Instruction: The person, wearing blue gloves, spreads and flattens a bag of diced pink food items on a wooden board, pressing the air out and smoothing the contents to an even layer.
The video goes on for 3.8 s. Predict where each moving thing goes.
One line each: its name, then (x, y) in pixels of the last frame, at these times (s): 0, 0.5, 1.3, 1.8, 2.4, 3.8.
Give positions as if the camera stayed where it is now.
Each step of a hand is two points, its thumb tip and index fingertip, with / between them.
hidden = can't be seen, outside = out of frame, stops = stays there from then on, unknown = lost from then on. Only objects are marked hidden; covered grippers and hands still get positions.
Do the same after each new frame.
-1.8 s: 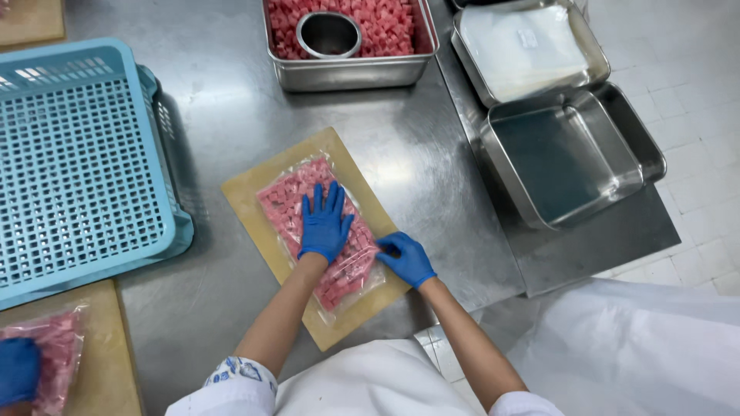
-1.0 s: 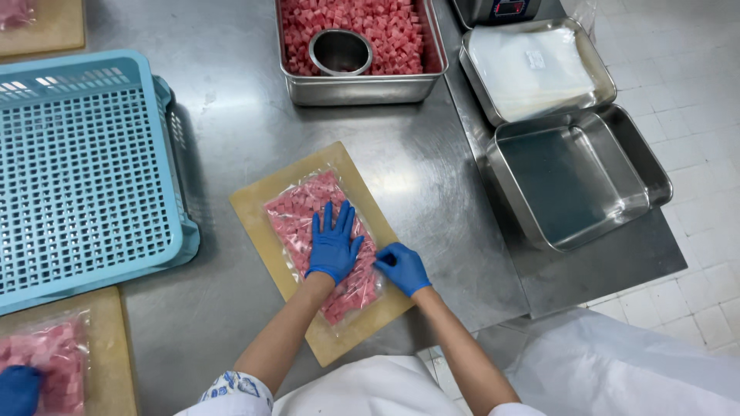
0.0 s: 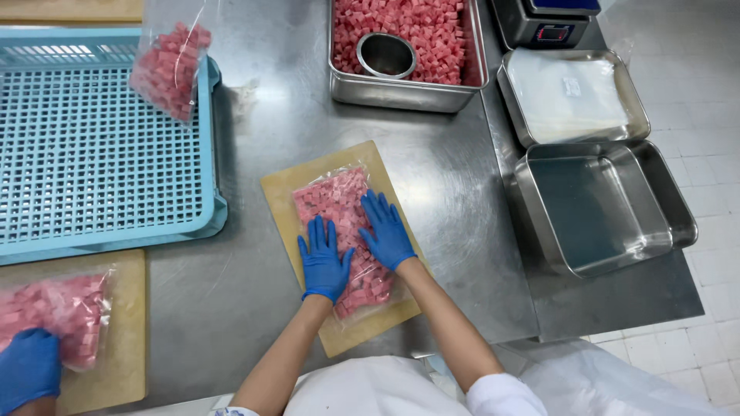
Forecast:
left hand: (356, 251)/(338, 223) (324, 247)/(313, 225) (324, 248)/(314, 223) (347, 285)/(334, 255) (373, 310)/(368, 273) (388, 296)/(388, 260)
right hand: (363, 227)/(365, 201) (324, 220)/(323, 215) (318, 213)/(325, 207) (357, 270)/(351, 245) (375, 307)/(372, 273) (398, 283)/(405, 271)

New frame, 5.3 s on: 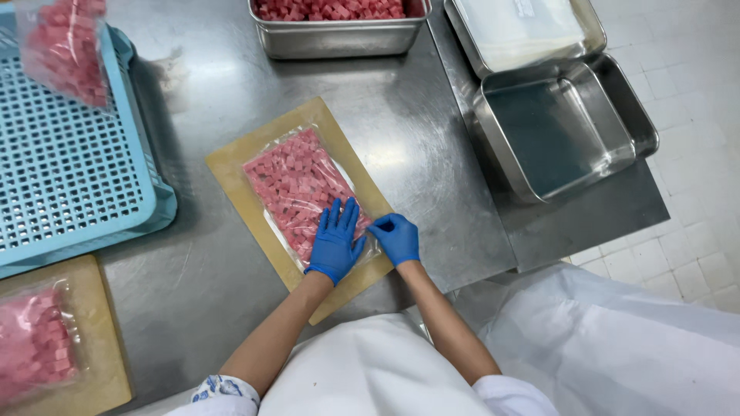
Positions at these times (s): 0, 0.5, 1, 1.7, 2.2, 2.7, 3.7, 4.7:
clear bag of diced pink food: (308, 199) (305, 198) (304, 198) (307, 203) (308, 203) (309, 211) (307, 218) (310, 218)
tan cutting board: (306, 207) (306, 207) (306, 207) (306, 207) (305, 212) (309, 220) stops
right hand: (368, 227)/(375, 224) (366, 223)/(371, 220) (380, 233)/(379, 224) (350, 253)/(348, 242) (387, 226)/(387, 218) (393, 245)/(399, 234) (308, 284)/(302, 274) (314, 283)/(306, 271)

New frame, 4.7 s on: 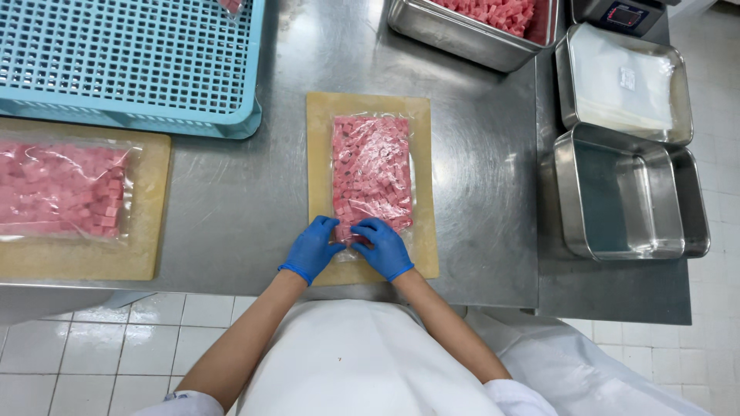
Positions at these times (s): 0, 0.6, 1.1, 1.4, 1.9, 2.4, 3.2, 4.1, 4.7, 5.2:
left hand: (344, 245)/(339, 223) (347, 243)/(338, 226) (363, 244)/(363, 228) (385, 245)/(395, 214) (379, 248)/(387, 213) (344, 247)/(328, 246) (387, 243)/(403, 214) (391, 239)/(400, 211) (404, 231)/(416, 205) (367, 240)/(371, 209)
right hand: (352, 245)/(350, 230) (378, 238)/(377, 231) (386, 243)/(393, 234) (390, 238)/(403, 223) (407, 243)/(414, 232) (403, 235)/(410, 239) (408, 239)/(415, 235) (397, 229)/(398, 228) (406, 227)/(415, 226) (380, 238)/(381, 235)

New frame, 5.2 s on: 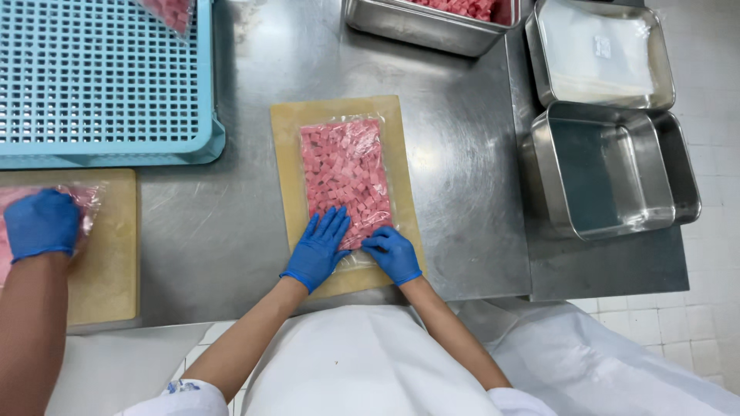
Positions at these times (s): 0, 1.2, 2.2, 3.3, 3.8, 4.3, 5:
left hand: (349, 251)/(348, 220) (317, 265)/(312, 270) (315, 266)/(311, 268) (342, 172)/(326, 141) (355, 203)/(351, 175) (352, 202)/(351, 176) (350, 207)/(351, 179)
right hand: (362, 248)/(362, 244) (312, 260)/(308, 233) (312, 251)/(313, 230) (347, 252)/(350, 215) (361, 211)/(359, 189) (362, 217)/(354, 191) (365, 216)/(358, 193)

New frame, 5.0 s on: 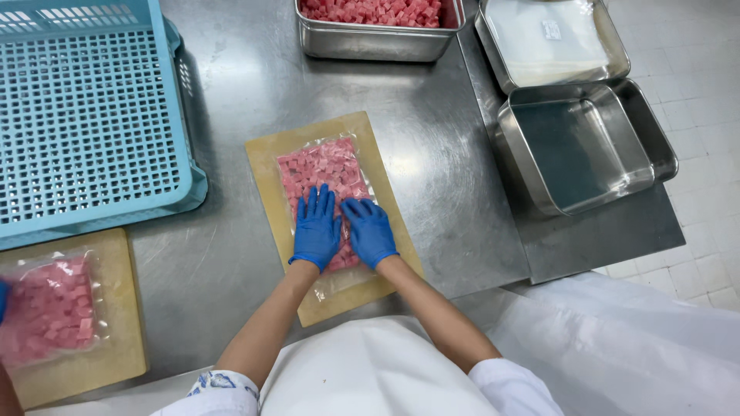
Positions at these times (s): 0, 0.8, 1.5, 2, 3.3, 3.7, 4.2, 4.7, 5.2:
left hand: (339, 219)/(335, 193) (343, 222)/(343, 199) (351, 215)/(348, 188) (321, 196)/(305, 172) (349, 185)/(352, 161) (350, 185)/(352, 159) (349, 185)/(349, 160) (351, 186)/(352, 160) (349, 185)/(355, 162)
right hand: (355, 225)/(344, 204) (354, 223)/(345, 202) (363, 220)/(357, 201) (343, 210)/(340, 184) (357, 167)/(361, 163) (354, 166)/(364, 162) (350, 169)/(358, 163) (354, 167)/(364, 158) (365, 181)/(371, 174)

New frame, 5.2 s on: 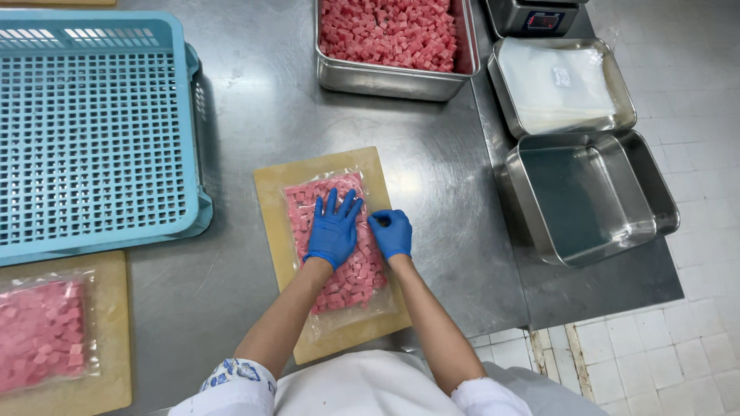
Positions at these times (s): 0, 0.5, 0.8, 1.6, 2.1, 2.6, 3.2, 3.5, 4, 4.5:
left hand: (354, 224)/(361, 200) (355, 224)/(363, 200) (356, 234)/(362, 211) (371, 249)/(370, 223) (372, 265)/(369, 238) (379, 279)/(371, 243) (375, 300)/(369, 258) (372, 299)/(371, 258) (370, 293)/(373, 259) (377, 291)/(381, 257)
right hand: (370, 218)/(375, 212) (364, 222)/(372, 219) (363, 215)/(371, 216) (382, 275)/(389, 262) (381, 268)/(386, 262) (377, 263)/(384, 259) (383, 281)/(388, 271) (382, 277)/(388, 271) stops

